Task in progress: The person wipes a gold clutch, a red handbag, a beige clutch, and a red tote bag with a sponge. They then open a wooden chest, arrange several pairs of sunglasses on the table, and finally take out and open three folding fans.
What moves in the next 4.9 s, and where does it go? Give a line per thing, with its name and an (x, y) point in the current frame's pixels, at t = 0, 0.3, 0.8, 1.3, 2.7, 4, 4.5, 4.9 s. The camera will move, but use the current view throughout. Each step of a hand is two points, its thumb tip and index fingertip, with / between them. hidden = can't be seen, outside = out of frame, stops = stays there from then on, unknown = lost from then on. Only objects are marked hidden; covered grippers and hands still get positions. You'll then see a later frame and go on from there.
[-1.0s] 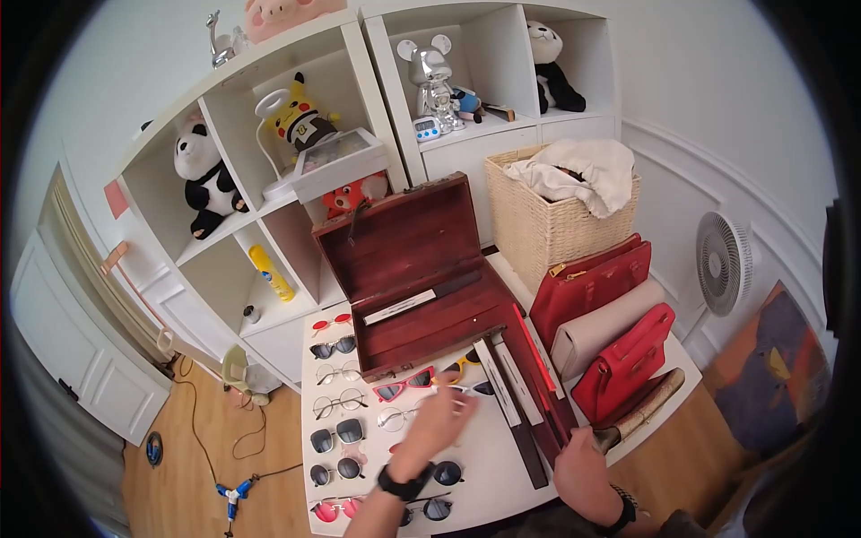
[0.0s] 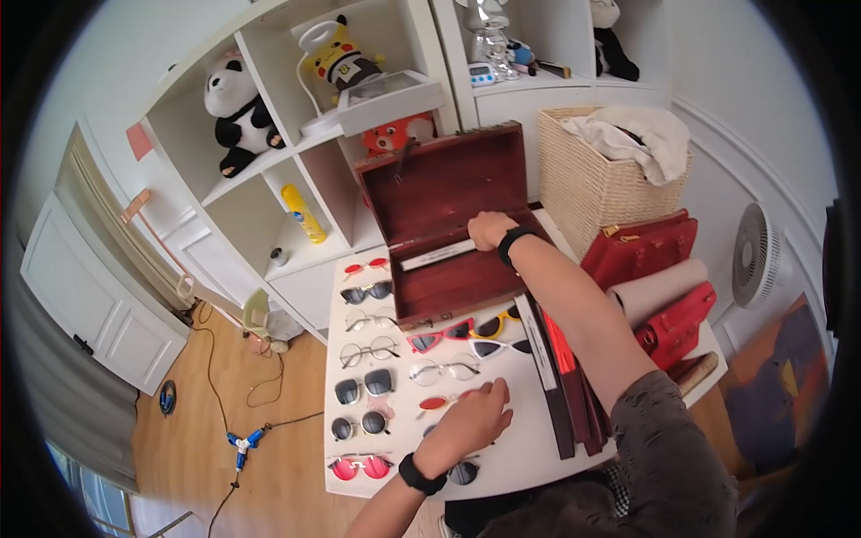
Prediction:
white folding fan with black calligraphy and dark wooden ribs: (456, 249) (452, 251) (459, 266) (328, 290) (380, 111) (435, 324) (445, 336) (451, 346)
left hand: (511, 413)/(502, 396) (480, 407)/(468, 393) (478, 403)/(466, 389) (364, 377)/(338, 354) (357, 409)/(364, 395) (437, 422)/(429, 388) (460, 443)/(456, 413) (484, 450)/(482, 423)
right hand: (483, 238)/(479, 234) (473, 242)/(471, 237) (466, 241)/(469, 241) (382, 293)/(389, 275) (458, 210)/(464, 233) (491, 441)/(478, 414) (488, 464)/(473, 442) (489, 456)/(484, 427)

